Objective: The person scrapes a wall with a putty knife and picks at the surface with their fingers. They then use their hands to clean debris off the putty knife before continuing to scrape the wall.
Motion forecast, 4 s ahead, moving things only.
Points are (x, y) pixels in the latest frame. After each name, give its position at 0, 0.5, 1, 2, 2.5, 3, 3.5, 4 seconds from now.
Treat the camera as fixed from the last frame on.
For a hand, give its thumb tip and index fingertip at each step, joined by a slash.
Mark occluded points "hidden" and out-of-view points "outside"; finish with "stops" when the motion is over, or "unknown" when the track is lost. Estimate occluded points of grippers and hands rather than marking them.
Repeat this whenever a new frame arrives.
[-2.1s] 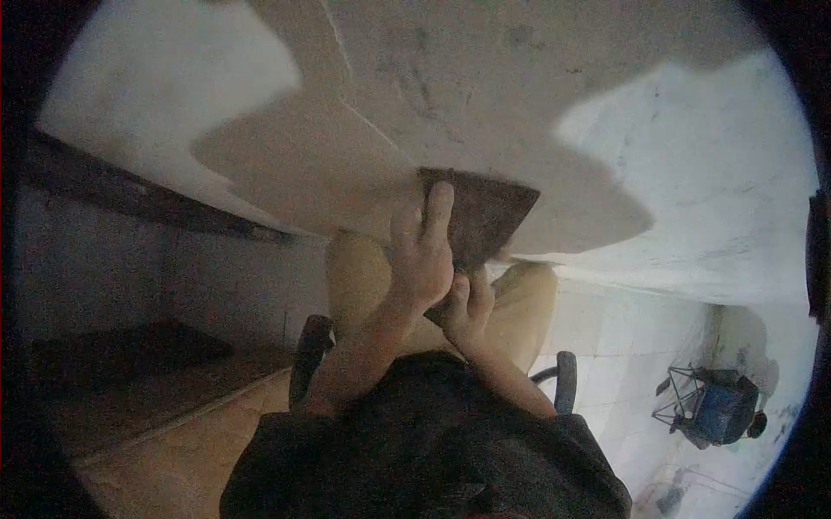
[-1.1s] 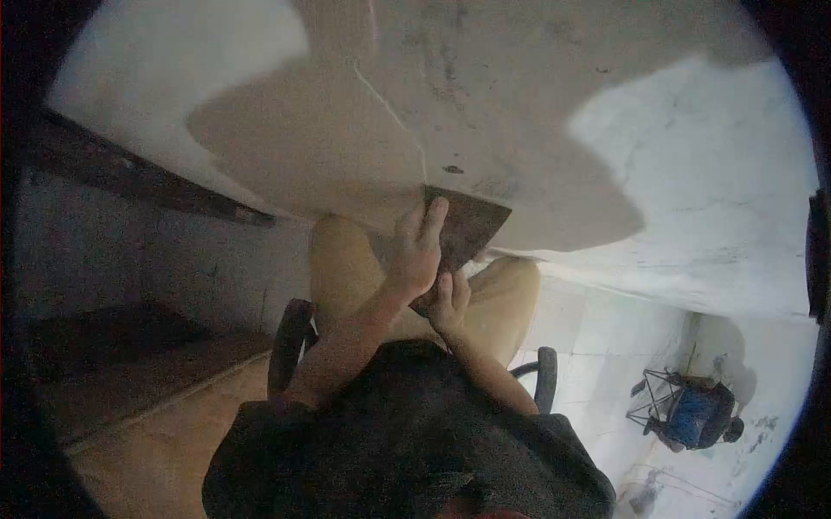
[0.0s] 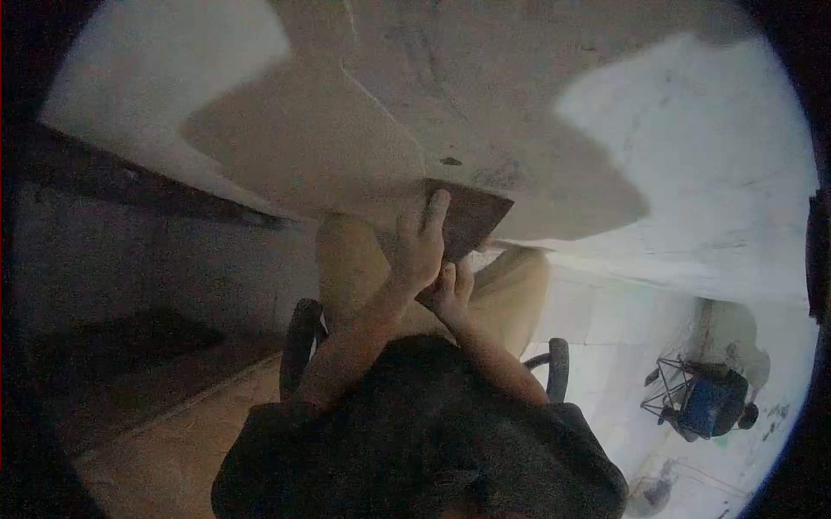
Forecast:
wide metal putty knife: (462, 228) (459, 221) (458, 224) (464, 221) (465, 224) (469, 209) (468, 206) (489, 294)
left hand: (439, 196)/(449, 205) (435, 187)/(442, 199) (436, 190)/(439, 193) (440, 185)/(448, 191) (430, 185)/(445, 189) (440, 165)/(456, 188) (440, 159)/(453, 172) (369, 285)/(352, 251)
right hand: (452, 263)/(436, 252) (443, 260)/(432, 260) (442, 261)/(426, 258) (452, 254)/(431, 266) (454, 259)/(443, 244) (457, 250)/(445, 240) (450, 248)/(440, 231) (488, 325)/(490, 320)

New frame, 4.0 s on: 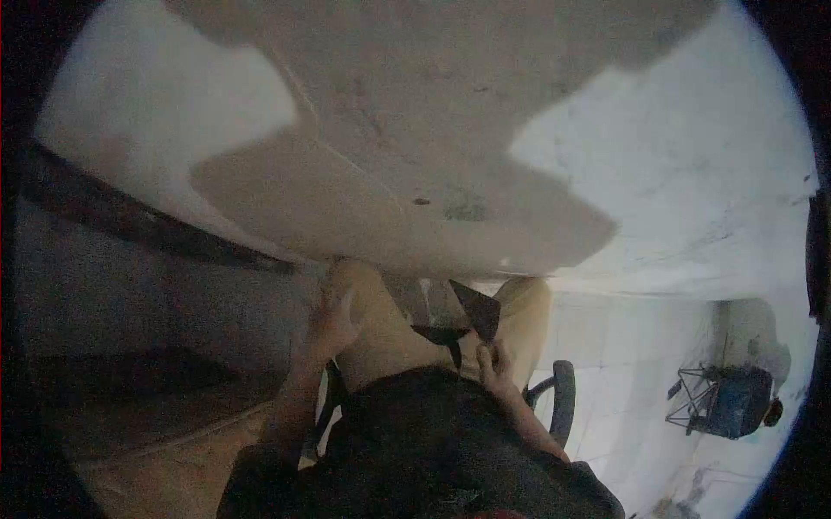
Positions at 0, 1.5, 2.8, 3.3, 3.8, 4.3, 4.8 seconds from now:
wide metal putty knife: (482, 320) (434, 313) (467, 250) (466, 257) (468, 261) (459, 266) (481, 256)
left hand: (371, 317)/(355, 287) (421, 300)/(419, 299) (426, 232)/(442, 226) (421, 231)/(442, 227) (424, 236)/(447, 240) (413, 245)/(433, 247) (441, 232)/(462, 238)
right hand: (482, 349)/(485, 345) (434, 344)/(438, 321) (482, 313)/(469, 292) (473, 318)/(474, 283) (474, 320)/(465, 301) (464, 323)/(453, 308) (486, 316)/(478, 299)

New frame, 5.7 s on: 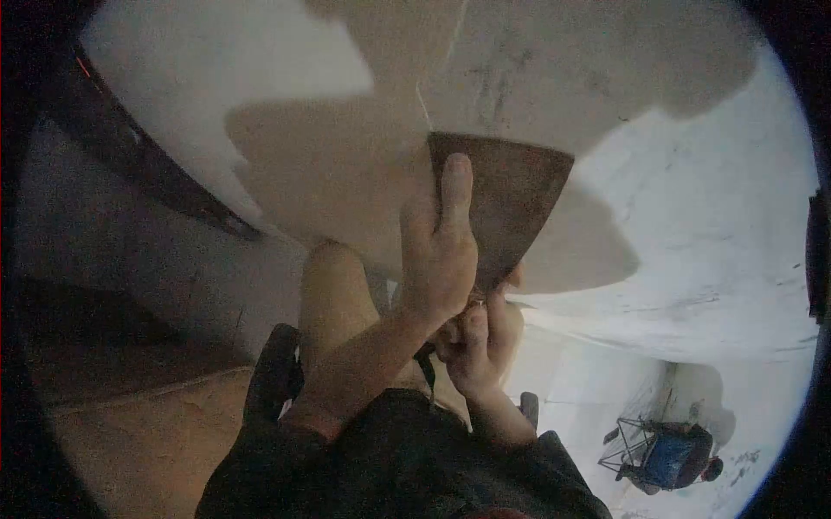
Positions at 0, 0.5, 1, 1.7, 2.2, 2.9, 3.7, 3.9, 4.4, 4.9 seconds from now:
wide metal putty knife: (492, 223) (510, 235) (441, 193) (458, 196) (478, 201) (460, 208) (454, 313) (471, 251) (461, 303) (393, 306)
left hand: (460, 164)/(474, 191) (486, 156)/(487, 170) (405, 112)/(416, 142) (413, 101)/(429, 123) (438, 113)/(454, 144) (425, 107)/(433, 129) (431, 280)/(444, 277) (442, 201)/(460, 216) (447, 270)/(453, 279) (386, 295)/(396, 296)
right hand: (476, 312)/(460, 289) (488, 309)/(483, 273) (418, 299)/(418, 247) (432, 291)/(425, 251) (456, 306)/(443, 267) (427, 300)/(423, 261) (451, 360)/(454, 337) (463, 311)/(456, 276) (451, 346)/(450, 334) (399, 362)/(412, 320)

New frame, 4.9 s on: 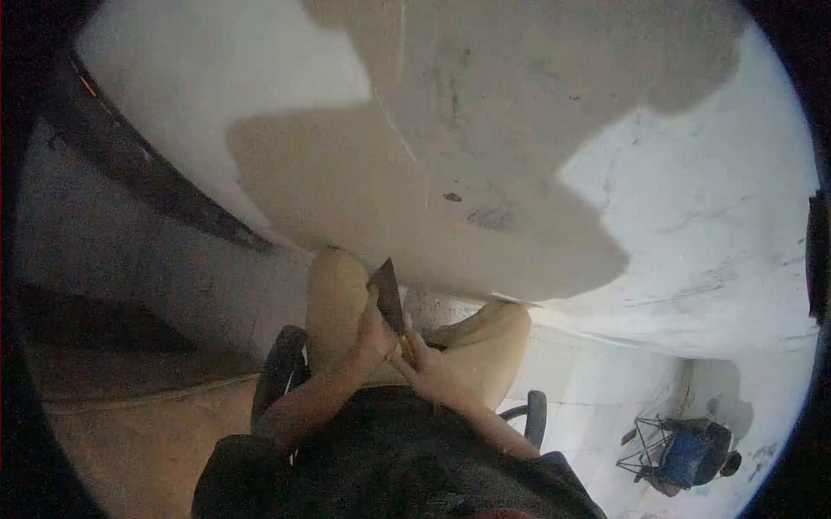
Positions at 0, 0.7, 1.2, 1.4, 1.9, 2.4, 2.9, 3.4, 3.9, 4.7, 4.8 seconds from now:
wide metal putty knife: (391, 304) (402, 300) (417, 269) (467, 204) (434, 184) (432, 186) (423, 190) (454, 156) (446, 197) (457, 180) (457, 186)
left hand: (384, 294)/(396, 295) (387, 283)/(407, 287) (364, 278)/(333, 235) (392, 260)/(416, 249) (419, 192)/(458, 160) (421, 187)/(459, 149) (431, 211)/(445, 138) (450, 184)/(488, 146) (442, 206)/(476, 180) (464, 180)/(498, 154) (463, 188)/(497, 161)
right hand: (396, 358)/(409, 317) (408, 357)/(410, 345) (411, 345)/(410, 316) (445, 307)/(427, 266) (415, 280)/(428, 219) (410, 270)/(410, 215) (401, 279)/(395, 225) (441, 238)/(423, 198) (435, 270)/(421, 226) (435, 261)/(419, 215) (437, 265)/(423, 228)

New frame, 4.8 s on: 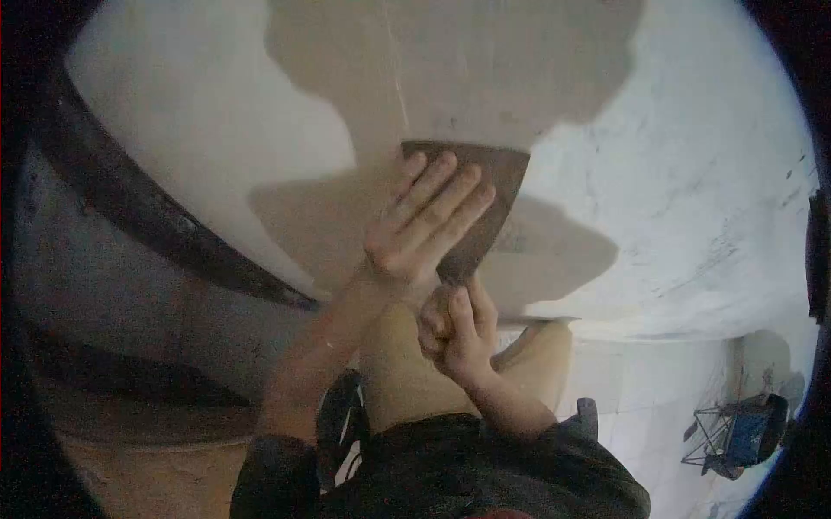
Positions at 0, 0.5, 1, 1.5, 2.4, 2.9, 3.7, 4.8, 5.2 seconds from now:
wide metal putty knife: (464, 218) (456, 195) (458, 216) (467, 210) (461, 212) (448, 156) (469, 184) stops
left hand: (467, 219)/(488, 192) (460, 196)/(481, 160) (464, 207)/(483, 176) (470, 199)/(488, 163) (462, 192)/(479, 150) (449, 131)/(464, 75) (469, 150)/(492, 102) stops
right hand: (460, 286)/(445, 259) (457, 272)/(432, 238) (455, 282)/(438, 255) (462, 280)/(443, 247) (457, 283)/(441, 245) (440, 250)/(422, 214) (454, 278)/(442, 224) (459, 271)/(435, 238) (462, 267)/(436, 231)

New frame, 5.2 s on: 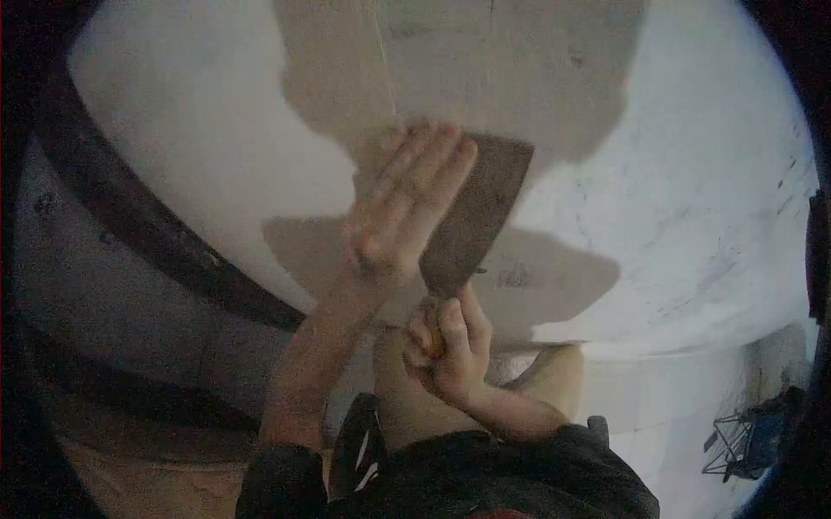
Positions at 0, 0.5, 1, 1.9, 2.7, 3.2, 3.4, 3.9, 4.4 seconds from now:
wide metal putty knife: (461, 218) (481, 254) (488, 387) (459, 270) (439, 243) (428, 241) (433, 248) (414, 235) (397, 223)
left hand: (453, 194)/(468, 146) (477, 231)/(492, 195) (431, 386)/(437, 362) (414, 232)/(441, 229) (390, 193)/(415, 215) (377, 183)/(405, 212) (383, 192)/(410, 218) (366, 170)/(395, 206) (344, 148)/(377, 183)
right hand: (455, 298)/(432, 265) (473, 320)/(454, 293) (500, 421)/(502, 408) (450, 295)/(482, 254) (426, 273)/(475, 235) (414, 266)/(457, 229) (418, 272)/(460, 236) (400, 254)/(442, 219) (384, 234)/(426, 201)

